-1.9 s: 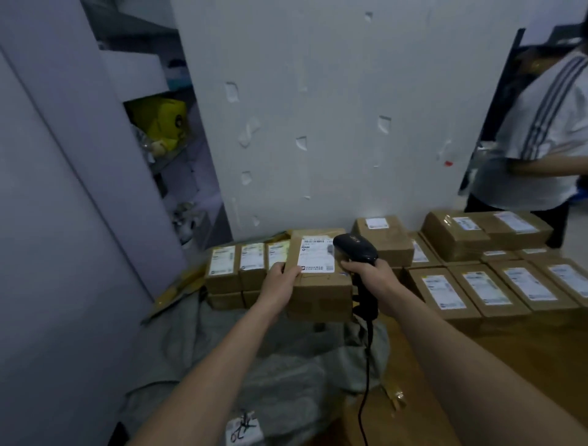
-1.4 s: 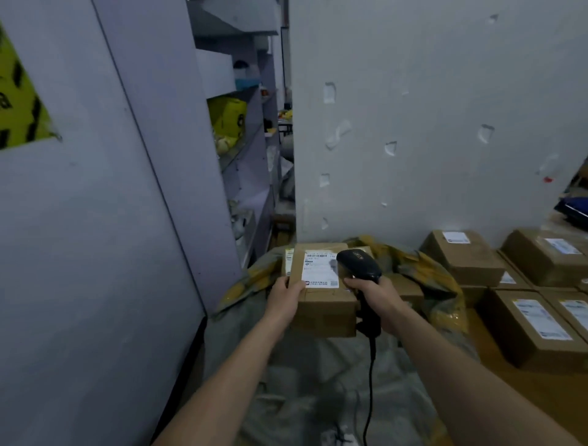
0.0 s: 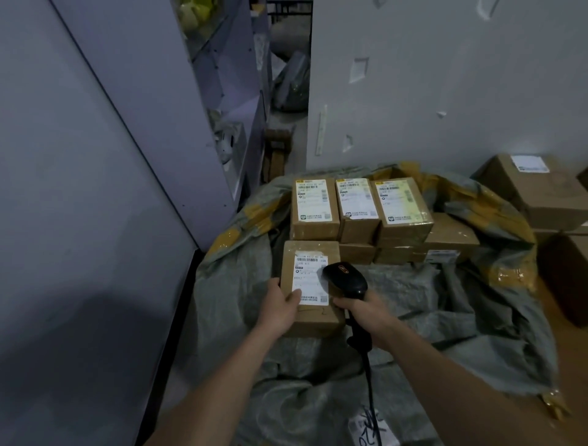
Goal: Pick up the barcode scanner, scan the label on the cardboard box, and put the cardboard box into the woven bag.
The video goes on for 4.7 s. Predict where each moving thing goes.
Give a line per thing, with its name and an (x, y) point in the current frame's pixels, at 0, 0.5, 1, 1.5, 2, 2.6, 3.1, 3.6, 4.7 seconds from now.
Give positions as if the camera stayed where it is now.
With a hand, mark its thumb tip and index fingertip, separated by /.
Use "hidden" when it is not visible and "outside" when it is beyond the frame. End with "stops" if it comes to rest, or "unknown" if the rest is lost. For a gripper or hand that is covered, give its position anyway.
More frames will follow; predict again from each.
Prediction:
black barcode scanner: (350, 291) (394, 294) outside outside outside outside outside outside outside
left hand: (296, 290)/(285, 280) (298, 273)/(291, 275) (357, 238)/(354, 230) (543, 249)/(525, 236) outside/(583, 224) outside outside outside outside
right hand: (334, 302)/(334, 292) (376, 302)/(381, 297) outside outside outside outside outside outside outside

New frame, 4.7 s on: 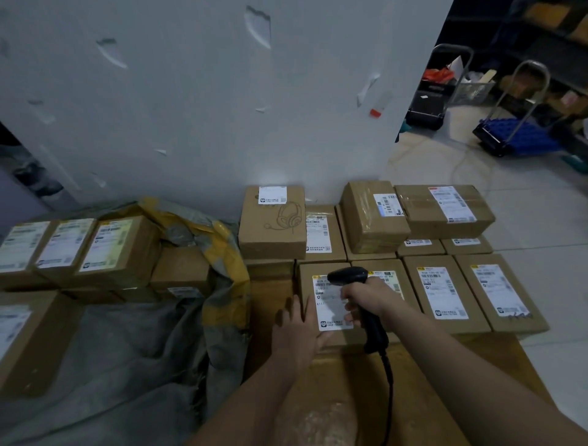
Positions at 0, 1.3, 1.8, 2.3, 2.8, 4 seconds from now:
black barcode scanner: (356, 288) (228, 295) (79, 337) (56, 380) (83, 345) (63, 262)
cardboard box with white label: (331, 306) (196, 296) (72, 336) (41, 379) (75, 343) (66, 346)
small narrow cardboard box: (22, 253) (22, 253) (22, 253) (22, 253) (22, 253) outside
small cardboard box with yellowish label: (116, 252) (116, 252) (116, 252) (116, 252) (116, 252) (102, 250)
left hand: (331, 331)/(310, 293) (151, 304)/(153, 288) (11, 349)/(21, 333) outside (40, 362)/(29, 337) outside
right hand: (342, 298)/(344, 297) (205, 312)/(210, 300) (53, 356)/(68, 343) (25, 409)/(41, 393) (49, 370)/(80, 351) (42, 272)/(58, 267)

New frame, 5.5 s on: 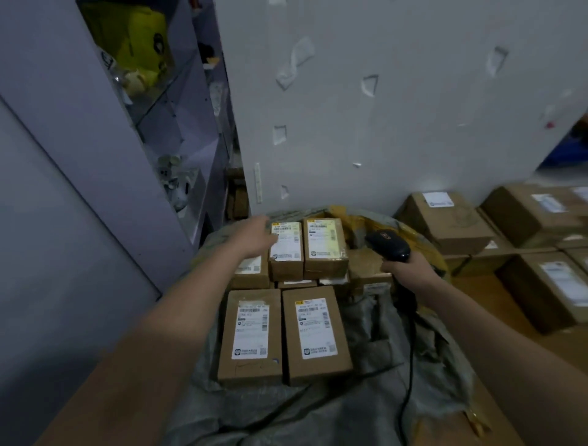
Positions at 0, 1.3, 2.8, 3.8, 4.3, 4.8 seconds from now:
black barcode scanner: (392, 254) outside outside outside outside outside
cardboard box with white label: (551, 290) (551, 290) (561, 292) (557, 294) (567, 289) (554, 283)
left hand: (278, 234)/(270, 220) (536, 288)/(510, 278) outside/(553, 304) outside/(557, 310) outside/(548, 300) (572, 292)/(549, 297)
right hand: (380, 272)/(383, 267) outside outside outside outside outside

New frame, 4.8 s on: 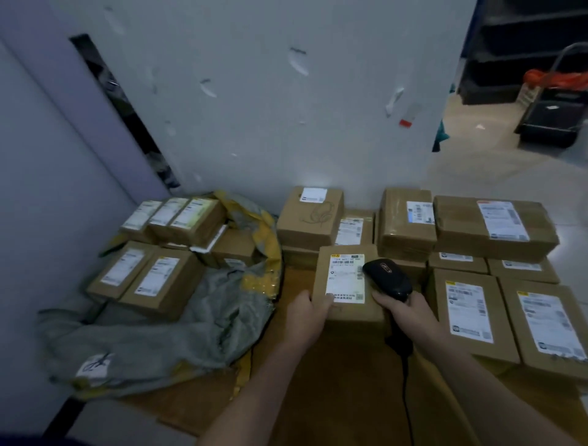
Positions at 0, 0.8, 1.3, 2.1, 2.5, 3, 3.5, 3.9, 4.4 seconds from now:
black barcode scanner: (391, 288) (204, 272) (202, 295) (201, 288) (273, 274) (459, 299) outside (557, 315) (515, 304)
cardboard box with white label: (348, 288) (194, 274) (198, 295) (197, 289) stops
cardboard box with white label: (471, 317) (471, 317) (471, 317) (471, 317) (471, 317) (471, 317) (471, 317) (471, 317) (457, 317)
left hand: (329, 294)/(322, 297) (167, 272)/(171, 272) (176, 308)/(175, 301) (169, 298)/(169, 285) (204, 283)/(210, 274) (362, 284)/(356, 267) (442, 325)/(421, 308) (470, 342)/(442, 315) (469, 346)/(436, 304)
right hand: (370, 294)/(380, 290) (186, 278)/(196, 272) (183, 302)/(198, 295) (187, 297)/(195, 289) (261, 286)/(264, 285) (442, 315)/(446, 319) (554, 331)/(562, 322) (531, 324)/(529, 322) (491, 310)/(493, 310)

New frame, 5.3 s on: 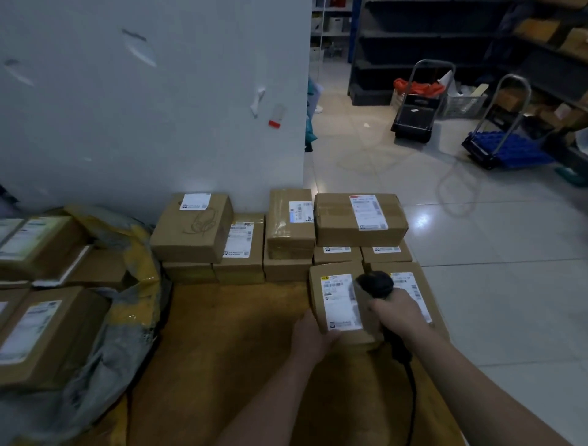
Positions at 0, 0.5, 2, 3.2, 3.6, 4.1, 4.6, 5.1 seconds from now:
black barcode scanner: (379, 293) (364, 304) outside outside outside outside outside outside
cardboard box with white label: (343, 305) (325, 314) outside outside outside outside stops
gray-green woven bag: (92, 354) (92, 354) (92, 354) (92, 354) (92, 354) (92, 354) (30, 379) outside
left hand: (340, 332)/(319, 314) (307, 317)/(294, 313) outside outside outside outside outside outside
right hand: (365, 305)/(371, 309) (347, 317)/(355, 311) outside outside outside outside outside outside

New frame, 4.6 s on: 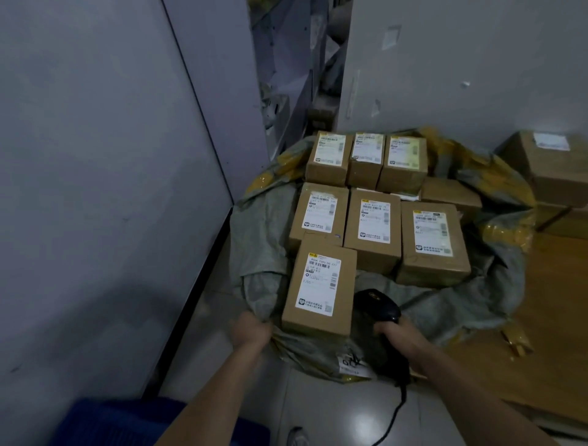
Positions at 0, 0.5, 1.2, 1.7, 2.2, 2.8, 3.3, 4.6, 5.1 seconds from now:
black barcode scanner: (381, 315) (388, 317) (462, 313) (489, 317) outside outside outside outside outside
cardboard box with white label: (321, 288) (321, 288) (323, 308) (306, 282) (289, 271) (289, 271) hidden hidden hidden
gray-green woven bag: (381, 276) (378, 274) (368, 274) stops
left hand: (274, 320)/(263, 323) (261, 337)/(259, 335) (321, 376)/(309, 283) (295, 314)/(301, 272) (511, 258)/(491, 228) (582, 227)/(558, 210) outside outside outside
right hand: (374, 335)/(374, 332) (376, 336)/(382, 329) (446, 325)/(448, 323) (475, 335)/(476, 329) outside outside outside outside outside

